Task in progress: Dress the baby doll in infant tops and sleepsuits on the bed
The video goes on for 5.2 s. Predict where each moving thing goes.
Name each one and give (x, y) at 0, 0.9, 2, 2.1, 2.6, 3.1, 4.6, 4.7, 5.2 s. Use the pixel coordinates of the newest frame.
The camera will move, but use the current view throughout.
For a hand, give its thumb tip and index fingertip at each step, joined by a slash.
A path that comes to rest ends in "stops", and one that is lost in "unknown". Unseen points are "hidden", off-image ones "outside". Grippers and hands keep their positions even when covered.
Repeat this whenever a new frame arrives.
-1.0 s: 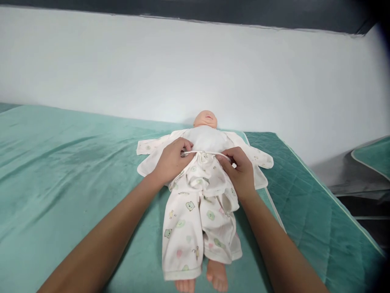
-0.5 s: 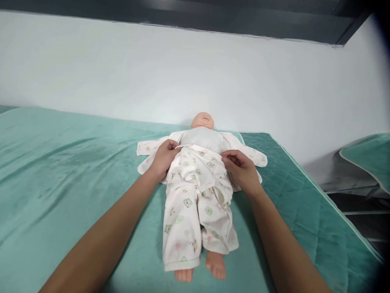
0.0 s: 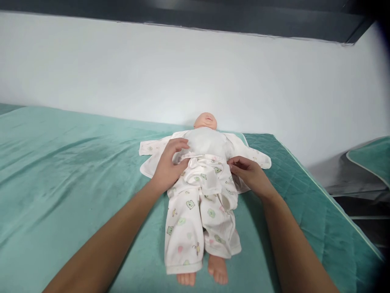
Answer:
left hand: (189, 159)/(190, 149) (189, 154)/(186, 155) (183, 167)/(186, 160) (184, 166)/(187, 160) (178, 156)/(182, 154) (183, 159)/(187, 154) (181, 163)/(182, 160) (184, 165)/(187, 162) (187, 165)/(194, 158)
right hand: (228, 166)/(228, 167) (227, 167)/(231, 167) (229, 174)/(228, 170) (229, 174)/(228, 171) (226, 167)/(229, 165) (226, 170)/(228, 164) (229, 171)/(230, 164) (228, 171)/(229, 165) (227, 169)/(230, 162)

